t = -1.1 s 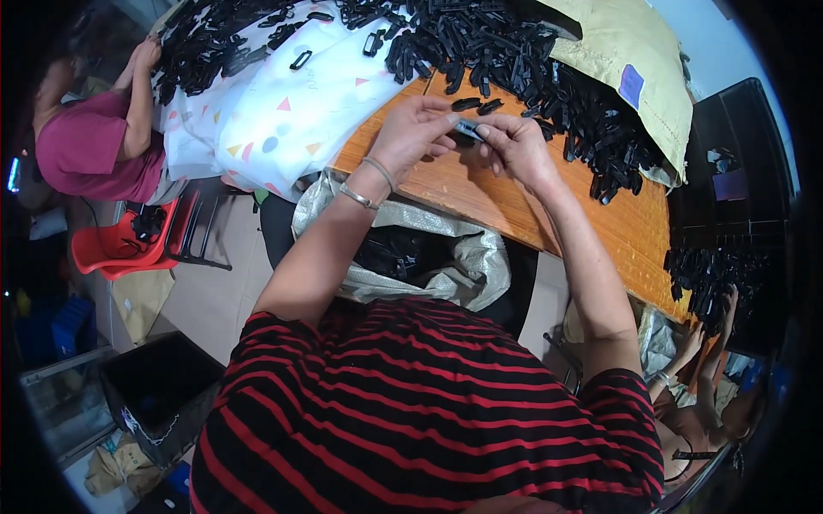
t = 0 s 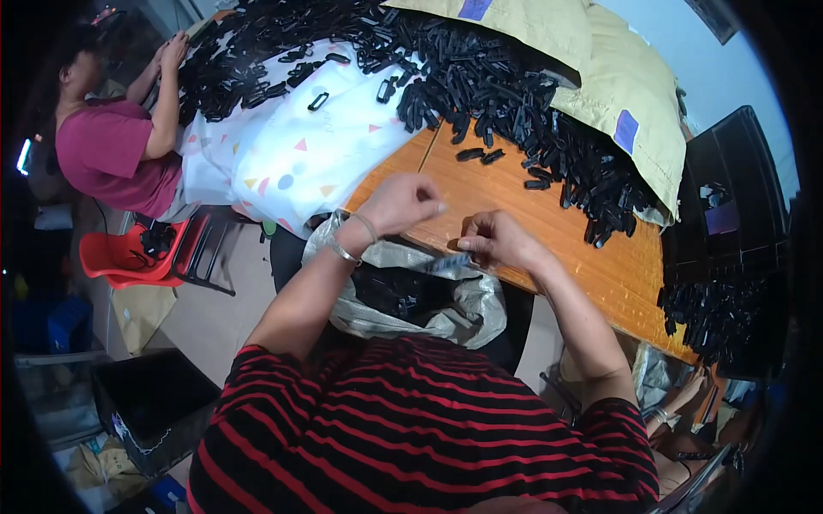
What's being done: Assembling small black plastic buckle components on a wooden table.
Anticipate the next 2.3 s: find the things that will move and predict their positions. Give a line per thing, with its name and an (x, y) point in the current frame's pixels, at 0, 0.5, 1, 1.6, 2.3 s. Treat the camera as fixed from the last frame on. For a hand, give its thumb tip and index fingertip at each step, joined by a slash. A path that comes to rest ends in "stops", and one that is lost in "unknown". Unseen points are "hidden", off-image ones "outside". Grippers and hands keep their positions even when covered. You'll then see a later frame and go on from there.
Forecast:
black plastic buckle: (469, 154) (466, 156) (456, 171) (458, 184) hidden
left hand: (444, 202)/(436, 200) (458, 142)/(448, 141) (437, 159)/(437, 163) (447, 173)/(436, 172) (455, 164)/(447, 159)
right hand: (462, 236)/(476, 241) (468, 169)/(468, 157) (469, 164)/(470, 158) (461, 176)/(472, 184) (486, 182)/(492, 176)

